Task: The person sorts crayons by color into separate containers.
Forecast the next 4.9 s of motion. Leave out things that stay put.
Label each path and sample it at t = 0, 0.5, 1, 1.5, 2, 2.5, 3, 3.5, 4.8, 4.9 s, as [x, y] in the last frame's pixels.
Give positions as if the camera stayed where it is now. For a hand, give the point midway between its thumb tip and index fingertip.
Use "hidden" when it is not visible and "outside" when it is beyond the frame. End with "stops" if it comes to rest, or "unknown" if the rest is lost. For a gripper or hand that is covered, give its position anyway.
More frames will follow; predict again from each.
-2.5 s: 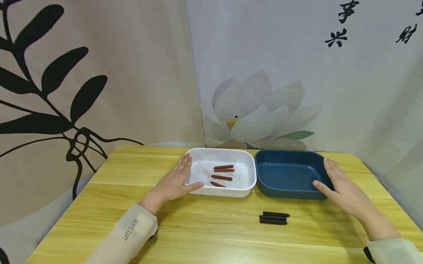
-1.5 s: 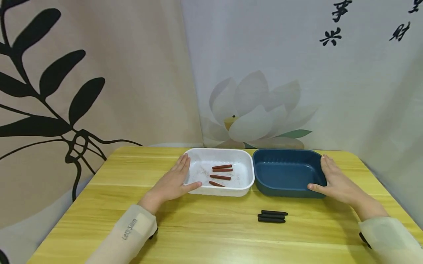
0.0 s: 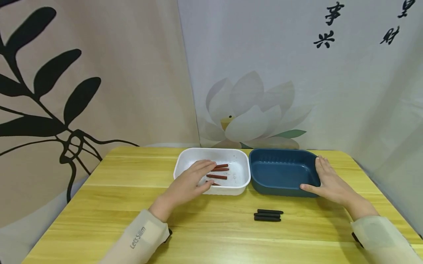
black crayon: [270, 211] [270, 211] [270, 211] [270, 211] [270, 211] [271, 212] [271, 214] [275, 211] [281, 177] [282, 175]
left hand: [211, 173] [231, 181] [251, 193] [262, 207] [265, 208] [263, 212] [264, 215] [267, 212] [272, 178] [273, 176]

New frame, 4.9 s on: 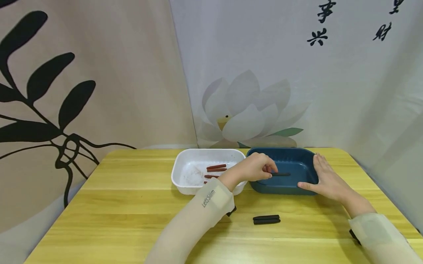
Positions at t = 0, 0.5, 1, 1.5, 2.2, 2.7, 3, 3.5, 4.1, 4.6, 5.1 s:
left hand: [271, 175] [270, 173] [272, 172] [275, 174] [275, 191] [273, 203] [268, 211] [267, 219] [266, 221] [265, 218] [266, 215]

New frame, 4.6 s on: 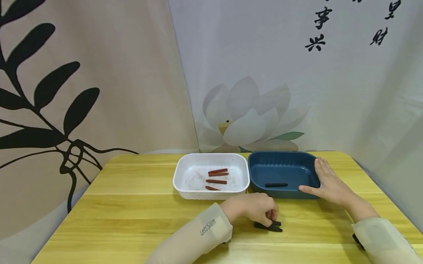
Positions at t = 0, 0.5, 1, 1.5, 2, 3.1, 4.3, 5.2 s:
black crayon: [272, 223] [274, 219] [277, 209] [277, 193] [277, 177] [271, 173] hidden [267, 181]
left hand: [267, 222] [268, 218] [272, 208] [272, 192] [273, 178] [267, 174] [272, 191] [264, 227]

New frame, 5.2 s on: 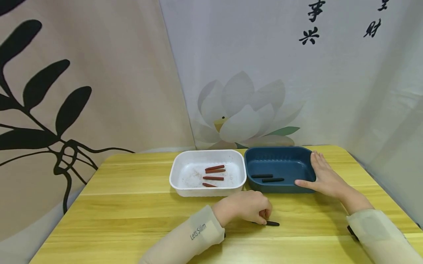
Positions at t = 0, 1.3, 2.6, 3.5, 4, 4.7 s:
black crayon: [268, 223] [269, 224] [271, 200] [269, 171] stops
left hand: [261, 222] [260, 225] [264, 202] [264, 173] [263, 169] [262, 169]

